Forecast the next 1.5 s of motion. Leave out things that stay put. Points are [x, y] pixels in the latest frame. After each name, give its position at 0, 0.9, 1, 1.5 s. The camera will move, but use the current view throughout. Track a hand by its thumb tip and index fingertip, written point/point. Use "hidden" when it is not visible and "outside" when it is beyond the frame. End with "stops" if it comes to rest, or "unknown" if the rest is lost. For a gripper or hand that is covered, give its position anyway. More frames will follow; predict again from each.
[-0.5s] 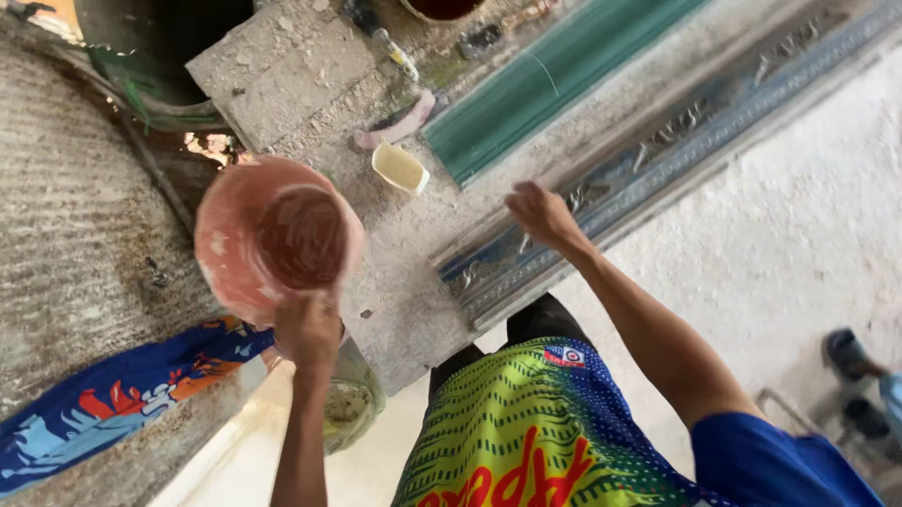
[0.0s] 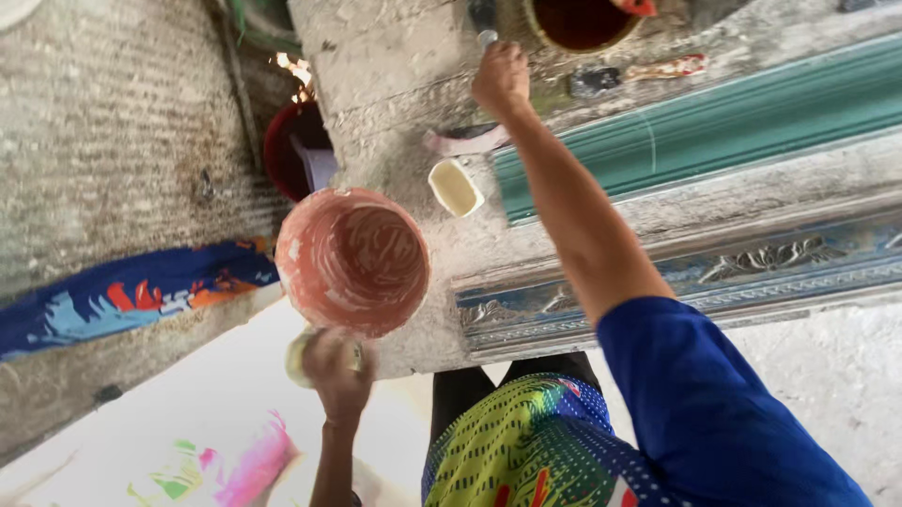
salmon-pink plastic bucket: [354, 262] [442, 265] [446, 253] [430, 273]
dark-bristled brush with pale handle: [485, 31] [414, 276] [411, 265] [411, 269]
left hand: [366, 342]/[350, 334] [387, 298]/[360, 271] [392, 296]/[373, 274] [395, 326]/[371, 292]
right hand: [476, 59]/[485, 38] [430, 291]/[429, 269] [423, 282]/[428, 264] [393, 272]/[399, 260]

